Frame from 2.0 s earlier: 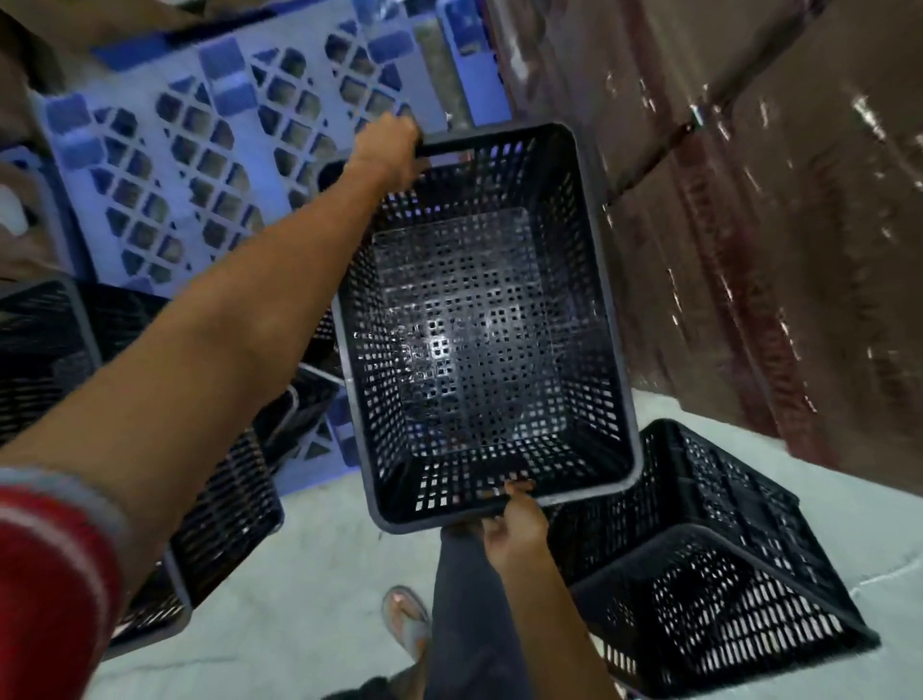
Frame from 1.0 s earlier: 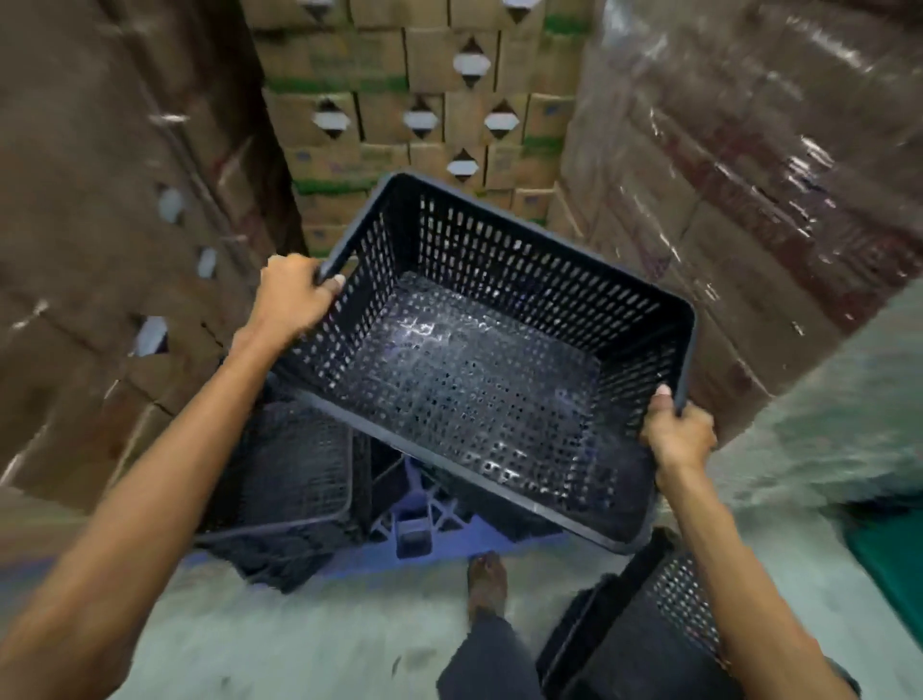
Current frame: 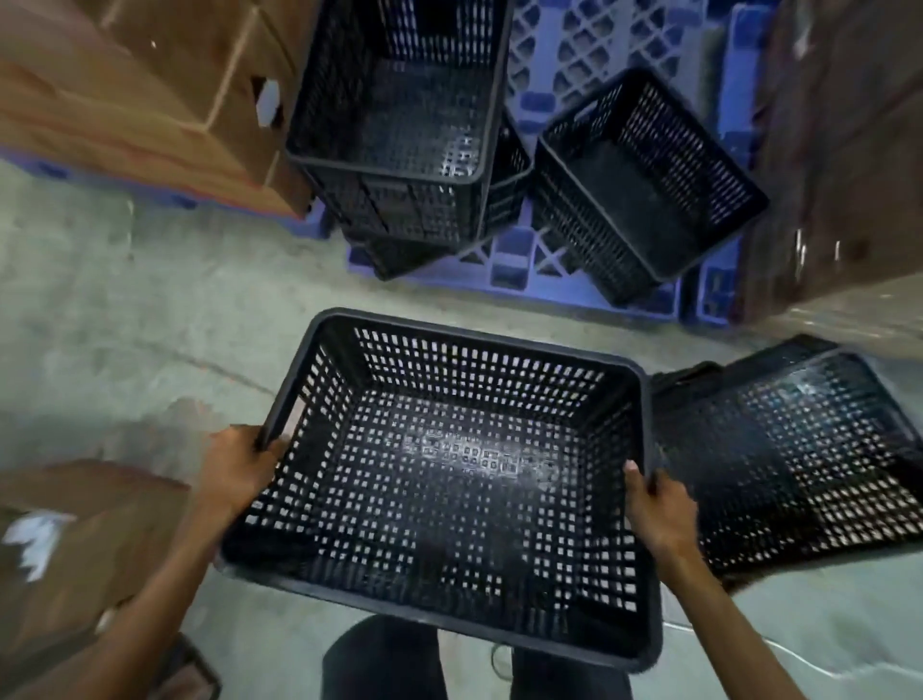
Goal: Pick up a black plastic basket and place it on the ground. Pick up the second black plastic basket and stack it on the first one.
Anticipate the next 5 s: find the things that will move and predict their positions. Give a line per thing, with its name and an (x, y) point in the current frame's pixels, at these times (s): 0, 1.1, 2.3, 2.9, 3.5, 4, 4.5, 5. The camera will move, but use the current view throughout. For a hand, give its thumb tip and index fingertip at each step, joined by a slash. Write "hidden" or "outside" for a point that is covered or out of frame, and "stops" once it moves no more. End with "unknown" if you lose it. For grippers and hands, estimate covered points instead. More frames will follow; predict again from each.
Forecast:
black plastic basket: (454, 483) (478, 381) (445, 397) stops
black plastic basket: (646, 185) (646, 185) (662, 197) (695, 246) (696, 245) (684, 224) (718, 168) (672, 253)
left hand: (284, 440)/(262, 468) (392, 380)/(383, 376) (626, 214)/(593, 191) (570, 243)/(545, 193) (560, 249)/(558, 246) (544, 216)/(536, 220) (524, 192)/(514, 186) (450, 307)/(450, 295)
right hand: (632, 465)/(635, 493) (545, 395)/(558, 392) (677, 262)/(686, 276) (738, 334)/(759, 336) (791, 291)/(790, 300) (770, 299)/(770, 313) (856, 247)/(851, 256) (854, 312)/(851, 325)

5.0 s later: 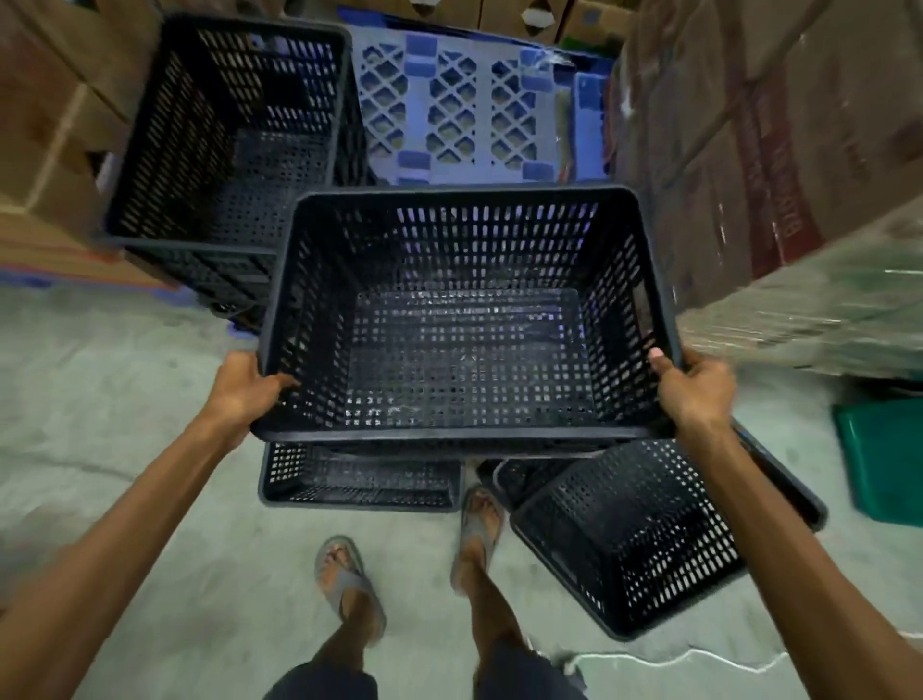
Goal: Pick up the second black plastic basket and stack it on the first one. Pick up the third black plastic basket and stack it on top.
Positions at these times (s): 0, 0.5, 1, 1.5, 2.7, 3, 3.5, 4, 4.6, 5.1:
black plastic basket: (464, 320) (368, 441) (338, 451) (358, 440) (356, 423) (353, 426) (359, 431) (364, 425) stops
black plastic basket: (238, 152) (238, 152) (238, 152) (238, 152) (238, 152) (238, 152) (238, 152) (238, 152) (238, 152) (315, 197)
left hand: (291, 383)/(292, 371) (171, 525)/(172, 513) (181, 500)/(181, 494) (224, 484)/(220, 482) (225, 437)/(208, 439) (224, 439)/(196, 410) (236, 448)/(221, 409) (192, 474)/(176, 430) (38, 143)/(51, 116) (153, 84)/(123, 56)
right hand: (653, 348)/(658, 358) (555, 476)/(559, 483) (475, 487)/(480, 491) (472, 476)/(476, 481) (471, 436)/(485, 428) (455, 439)/(480, 414) (434, 462)/(466, 419) (364, 474)/(407, 419) (213, 293)/(274, 282) (182, 229)/(204, 256)

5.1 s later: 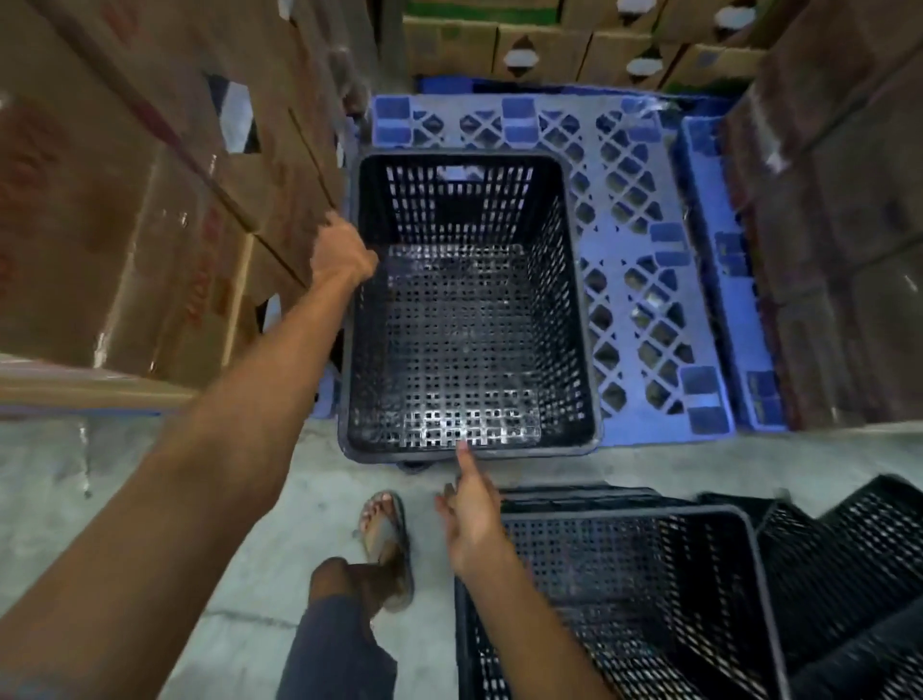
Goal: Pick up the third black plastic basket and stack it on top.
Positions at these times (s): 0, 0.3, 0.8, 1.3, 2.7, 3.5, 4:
black plastic basket: (466, 306) (465, 315) (431, 338) (441, 335) outside (652, 666) (650, 657)
left hand: (372, 254)/(332, 224) (351, 295)/(332, 290) (339, 380)/(237, 383) (265, 340)/(256, 313) outside outside outside
right hand: (452, 443)/(462, 461) (468, 454)/(469, 456) (573, 384)/(573, 407) (577, 378)/(590, 364) outside outside outside

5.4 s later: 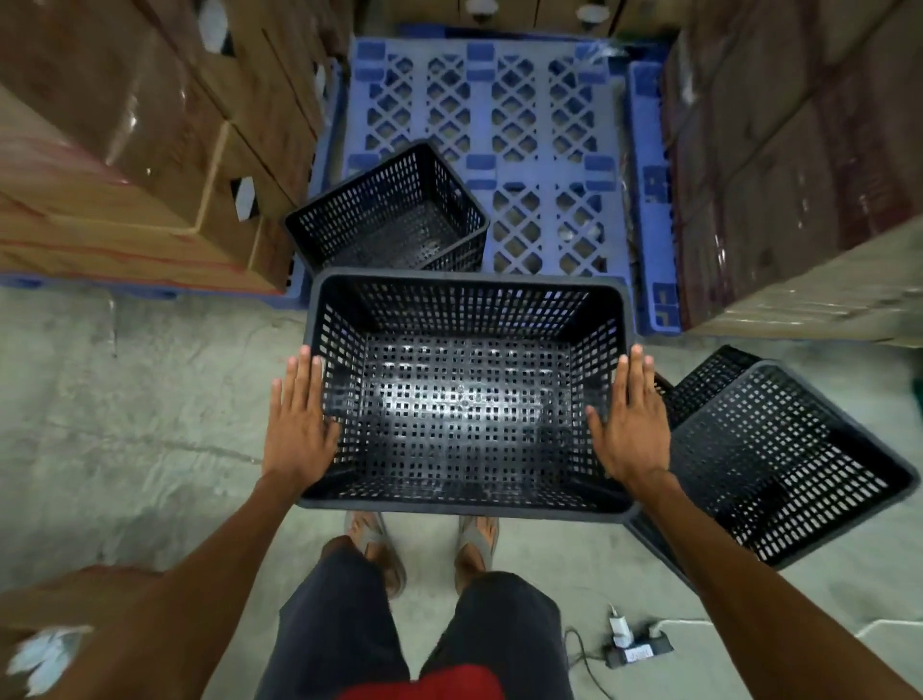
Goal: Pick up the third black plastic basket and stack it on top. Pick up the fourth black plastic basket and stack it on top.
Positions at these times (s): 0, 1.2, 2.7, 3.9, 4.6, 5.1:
black plastic basket: (469, 393) (471, 422) stops
black plastic basket: (392, 219) (389, 238) (467, 110) (479, 334) (478, 301) (478, 296)
left hand: (334, 417)/(313, 361) (334, 283)/(319, 284) (88, 198)/(36, 225) (187, 474)/(172, 462) (209, 409)/(188, 406) (218, 411)/(112, 324)
right hand: (593, 402)/(633, 361) (463, 210)/(480, 198) (908, 229)/outside (783, 497)/(785, 511) (773, 438)/(776, 453) (727, 441)/(826, 352)

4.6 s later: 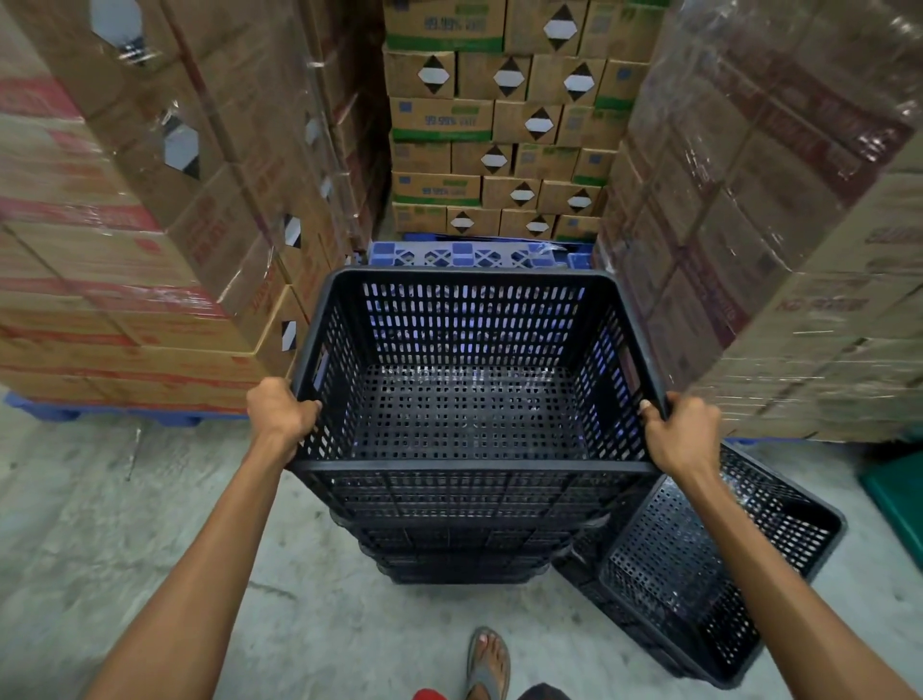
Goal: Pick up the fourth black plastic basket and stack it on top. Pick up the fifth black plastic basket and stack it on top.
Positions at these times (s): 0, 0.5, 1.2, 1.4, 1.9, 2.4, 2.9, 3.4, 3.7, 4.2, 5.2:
black plastic basket: (473, 390) (472, 393) (477, 389) (476, 390) (481, 484) stops
black plastic basket: (718, 560) (718, 560) (718, 560) (718, 560) (718, 560) (718, 560) (718, 560) (671, 562) (672, 542) (702, 394) outside
left hand: (319, 406)/(304, 406) (331, 399)/(290, 344) (343, 400)/(310, 340) (339, 397)/(309, 342) (672, 369)/(663, 316) (736, 579)/(733, 562) (668, 606)/(667, 624) (672, 618)/(672, 618) (680, 586)/(685, 586) (691, 455)/(676, 465) outside
right hand: (651, 402)/(659, 417) (625, 404)/(652, 343) (603, 394)/(639, 344) (616, 383)/(638, 344) (795, 496)/(818, 463) (869, 556)/(886, 521) (762, 481)/(765, 450) (761, 461)/(750, 452) (816, 427)/(809, 416) outside outside

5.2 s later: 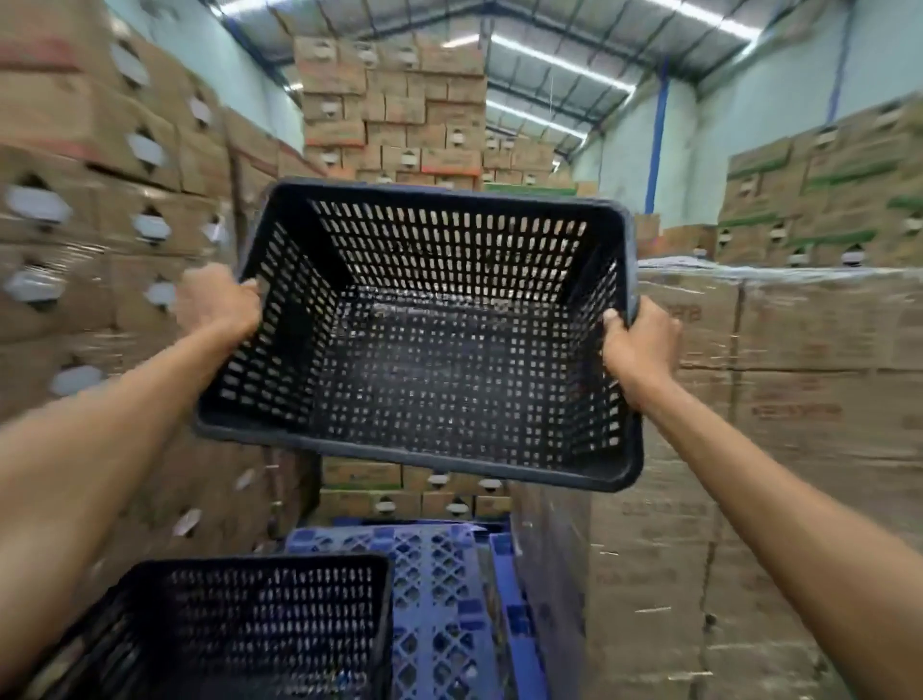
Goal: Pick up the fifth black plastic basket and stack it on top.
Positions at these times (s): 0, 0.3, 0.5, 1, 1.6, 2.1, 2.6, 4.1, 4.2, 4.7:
black plastic basket: (430, 335) (280, 406) (222, 480) (180, 592) (210, 598) (214, 586) (200, 585) stops
left hand: (251, 281)/(223, 301) (69, 312)/(35, 329) (6, 373)/outside outside (29, 476)/(3, 485) (44, 468)/(15, 476) (24, 465)/(2, 471) (43, 493)/(54, 441) (45, 494)/(56, 441) (108, 458)/(104, 438)
right hand: (613, 310)/(616, 316) (470, 347)/(478, 362) (412, 398)/(430, 378) (358, 459)/(382, 429) (373, 478)/(384, 436) (373, 468)/(384, 435) (367, 484)/(383, 443) (349, 489)/(375, 439) (349, 487)/(375, 440) (367, 452)/(400, 461)

